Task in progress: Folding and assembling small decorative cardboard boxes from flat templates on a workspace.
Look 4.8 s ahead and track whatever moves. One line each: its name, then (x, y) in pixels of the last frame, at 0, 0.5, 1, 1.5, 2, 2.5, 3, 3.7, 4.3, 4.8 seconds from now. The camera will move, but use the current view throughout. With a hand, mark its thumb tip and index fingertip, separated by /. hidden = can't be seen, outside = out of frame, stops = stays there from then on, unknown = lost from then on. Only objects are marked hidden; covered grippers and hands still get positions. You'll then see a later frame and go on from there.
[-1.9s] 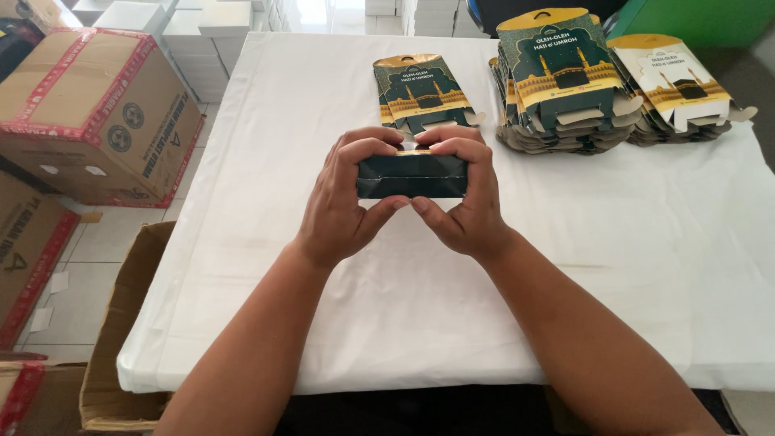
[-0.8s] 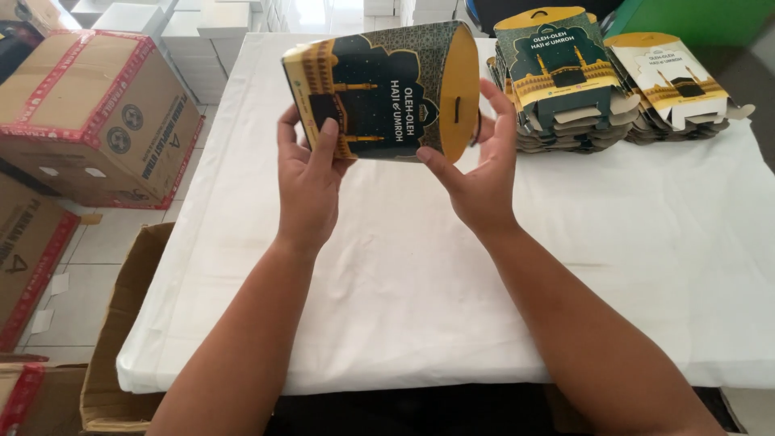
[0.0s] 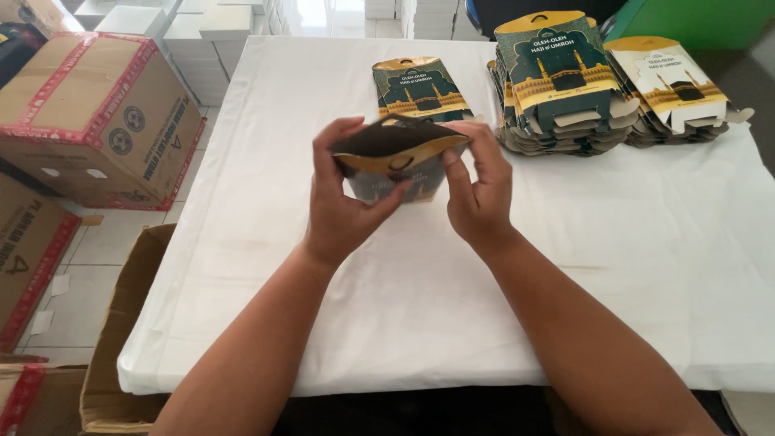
green and gold cardboard gift box: (398, 161) (393, 153) (410, 163) (409, 172) (405, 181) (404, 174) (396, 177) (398, 184) (388, 183) (399, 180)
left hand: (411, 191)/(349, 118) (417, 191)/(382, 153) (412, 198)/(390, 166) (426, 203)/(382, 156) (366, 155)/(375, 151) (392, 170)/(384, 155) (375, 157)/(374, 161) (388, 177)/(372, 174) (387, 159)/(364, 175) (351, 145)/(366, 156)
right hand: (454, 150)/(437, 132) (447, 152)/(428, 133) (465, 162)/(454, 152) (453, 171)/(435, 148) (435, 161)/(434, 140) (421, 174)/(440, 140) (411, 174)/(423, 144) (409, 184)/(435, 167) (406, 179)/(396, 152) (457, 157)/(436, 148)

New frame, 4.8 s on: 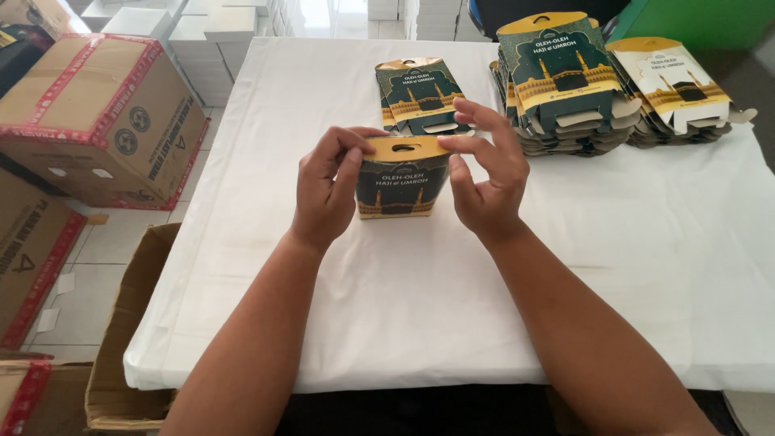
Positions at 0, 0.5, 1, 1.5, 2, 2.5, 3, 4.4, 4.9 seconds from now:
green and gold cardboard gift box: (401, 179) (411, 168) (412, 162) (374, 163) (31, 250) (139, 371) hidden hidden hidden
green and gold cardboard gift box: (421, 94) (421, 94) (421, 94) (421, 94) (421, 94) (421, 94) (421, 94) (388, 175) (403, 139)
left hand: (353, 144)/(369, 155) (364, 150)/(365, 107) (393, 183)/(362, 96) (364, 208)/(322, 133) (46, 302)/(14, 277) (103, 382)/(78, 342) (376, 192)/(381, 152) (327, 123)/(376, 155) (394, 150)/(381, 120)
right hand: (459, 156)/(437, 147) (452, 136)/(455, 98) (407, 174)/(458, 89) (398, 191)/(444, 103) (399, 207)/(408, 127) (393, 217)/(392, 144) (407, 169)/(415, 156) (416, 135)/(402, 144) (432, 146)/(428, 109)

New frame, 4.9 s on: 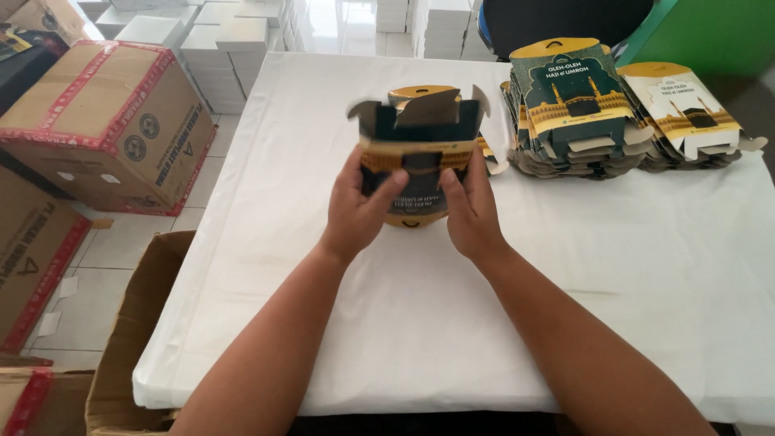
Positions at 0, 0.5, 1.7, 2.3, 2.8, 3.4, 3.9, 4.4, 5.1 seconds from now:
green and gold cardboard gift box: (417, 162) (412, 150) (420, 178) (406, 176) (412, 167) (414, 166) (419, 168) (416, 169) (407, 166)
left hand: (410, 174)/(397, 144) (434, 217)/(379, 122) (406, 197)/(410, 163) (381, 175)/(390, 166) (396, 175)/(399, 126) (426, 207)/(424, 183) (417, 197)/(416, 184) (409, 197)/(400, 190) (372, 165)/(359, 114)
right hand: (448, 172)/(443, 135) (452, 208)/(437, 126) (439, 187)/(433, 153) (448, 182)/(434, 163) (445, 201)/(462, 162) (426, 209)/(445, 176) (429, 198)/(419, 188) (424, 200)/(432, 190) (426, 202)/(454, 173)

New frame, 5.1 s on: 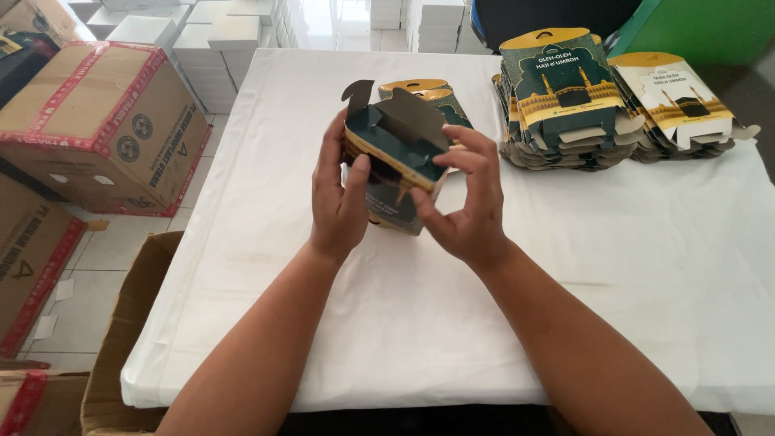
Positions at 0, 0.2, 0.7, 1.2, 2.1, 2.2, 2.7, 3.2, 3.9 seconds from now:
green and gold cardboard gift box: (395, 160) (410, 151) (417, 159) (421, 173) (411, 173) (411, 173) (407, 165) (414, 156) (416, 158)
left hand: (358, 159)/(344, 107) (388, 169)/(362, 122) (420, 198)/(396, 148) (420, 214)/(421, 176) (410, 198)/(406, 179) (410, 200)/(404, 180) (413, 192)/(376, 141) (400, 185)/(368, 141) (416, 184)/(417, 164)
right hand: (412, 194)/(440, 165) (451, 164)/(463, 137) (461, 152)/(446, 147) (439, 193)/(438, 169) (427, 195)/(431, 178) (425, 194)/(430, 177) (415, 226)/(415, 162) (456, 219)/(471, 146) (411, 185)/(418, 177)

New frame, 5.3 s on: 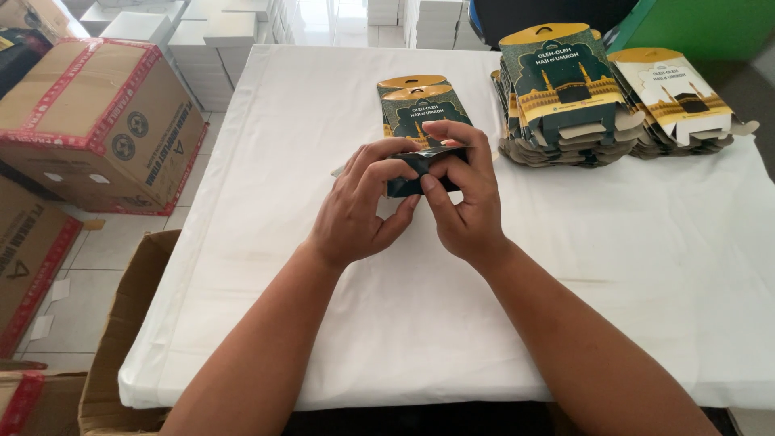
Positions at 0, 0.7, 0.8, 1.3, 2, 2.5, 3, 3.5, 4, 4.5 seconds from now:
green and gold cardboard gift box: (418, 170) (404, 164) (403, 164) (408, 172) (406, 176) (402, 175) (396, 164) (407, 162) (398, 163) (395, 162)
left hand: (417, 193)/(412, 172) (390, 176)/(390, 160) (383, 170)/(386, 157) (398, 175)/(407, 155) (410, 191)/(411, 162) (407, 195)/(408, 190) (397, 179)/(402, 181) (394, 156)/(375, 130) (376, 149)/(359, 131) (375, 149)/(330, 118)
right hand: (427, 177)/(429, 192) (450, 173)/(425, 137) (450, 170)/(432, 139) (436, 182)/(429, 154) (433, 181)/(431, 159) (427, 180)/(418, 164) (416, 194)/(425, 155) (437, 163)/(439, 136) (440, 172)/(443, 138) (409, 197)/(473, 127)

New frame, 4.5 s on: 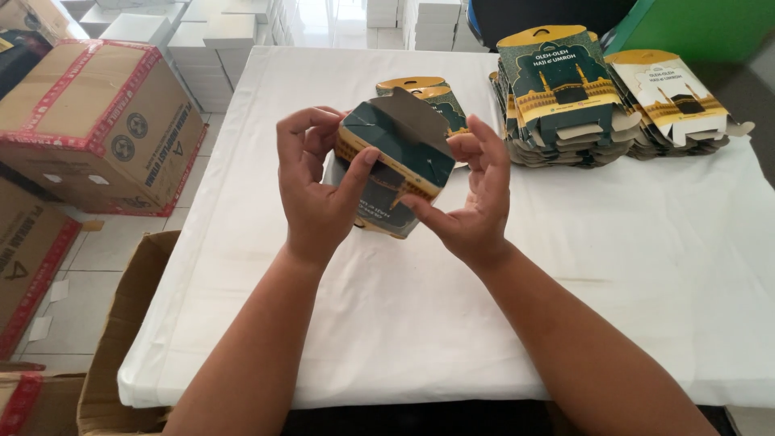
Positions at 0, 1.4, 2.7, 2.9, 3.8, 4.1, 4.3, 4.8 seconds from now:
green and gold cardboard gift box: (395, 162) (429, 185) (416, 165) (415, 161) (422, 174) stops
left hand: (375, 149)/(330, 118) (437, 228)/(419, 183) (434, 199)/(394, 162) (440, 209)/(398, 155) (407, 198)/(389, 150) (423, 221)/(400, 157) (422, 228)/(399, 163) (421, 227)/(393, 163)
right hand: (408, 197)/(471, 127) (458, 226)/(456, 156) (432, 183)/(445, 132) (407, 227)/(443, 128) (430, 205)/(460, 133) (416, 217)/(455, 164) (413, 220)/(454, 168) (420, 214)/(454, 164)

